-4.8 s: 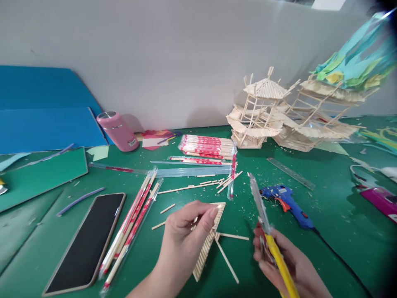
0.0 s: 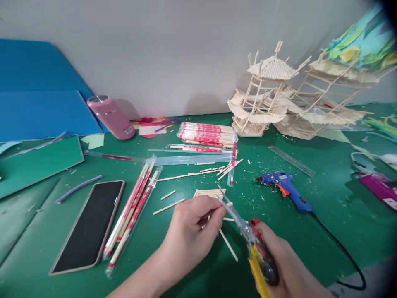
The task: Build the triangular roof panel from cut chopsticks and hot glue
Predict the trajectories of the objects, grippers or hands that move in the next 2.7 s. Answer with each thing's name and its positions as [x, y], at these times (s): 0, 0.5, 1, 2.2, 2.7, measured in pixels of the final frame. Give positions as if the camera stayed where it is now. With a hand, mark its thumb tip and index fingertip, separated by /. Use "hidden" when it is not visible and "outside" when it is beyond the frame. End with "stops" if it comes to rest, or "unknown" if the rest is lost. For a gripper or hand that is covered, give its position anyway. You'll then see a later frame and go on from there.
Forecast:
long bare wooden chopstick: [208, 216] [206, 216] [205, 218] [228, 211] [227, 211]
left hand: [222, 208]/[225, 221] [223, 209]/[225, 224] [227, 211]/[230, 223] [222, 214]/[228, 229] [227, 212]/[226, 230]

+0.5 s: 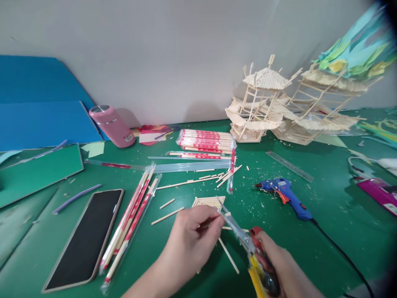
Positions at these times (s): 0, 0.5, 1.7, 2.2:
long bare wooden chopstick: [205, 226] [204, 228] [227, 220] [226, 221]

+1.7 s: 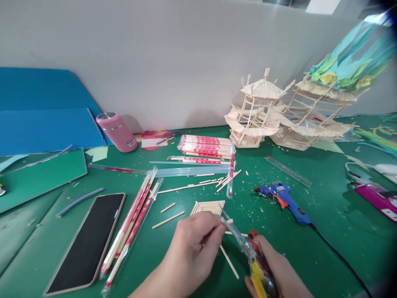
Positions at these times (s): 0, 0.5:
right hand: [244, 259]/[247, 263] [247, 250]/[250, 259]

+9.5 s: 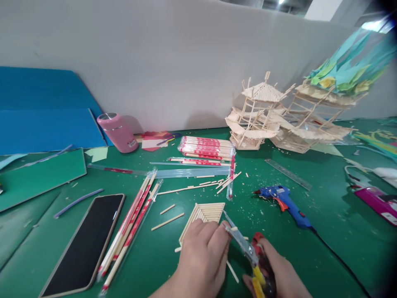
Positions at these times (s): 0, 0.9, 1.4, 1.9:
long bare wooden chopstick: [179, 249] [180, 256] [181, 256] [220, 219]
left hand: [224, 236]/[230, 244] [225, 237]/[230, 250] [225, 233]/[231, 243] [223, 225]/[224, 245]
right hand: [245, 253]/[247, 259] [247, 261]/[248, 280] unknown

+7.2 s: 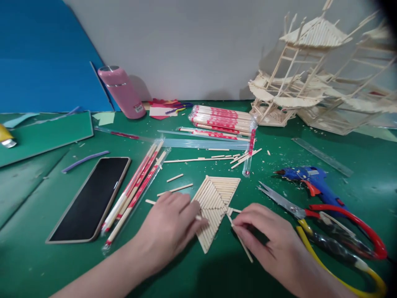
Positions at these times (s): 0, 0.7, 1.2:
long bare wooden chopstick: [153, 203] [146, 207] [166, 205]
tiny cut chopstick piece: [231, 221] [231, 212] [249, 259]
left hand: [203, 218]/[198, 218] [189, 204]/[190, 201] [249, 262]/[248, 274]
right hand: [240, 229]/[234, 232] [238, 219]/[232, 218] [252, 265]/[250, 273]

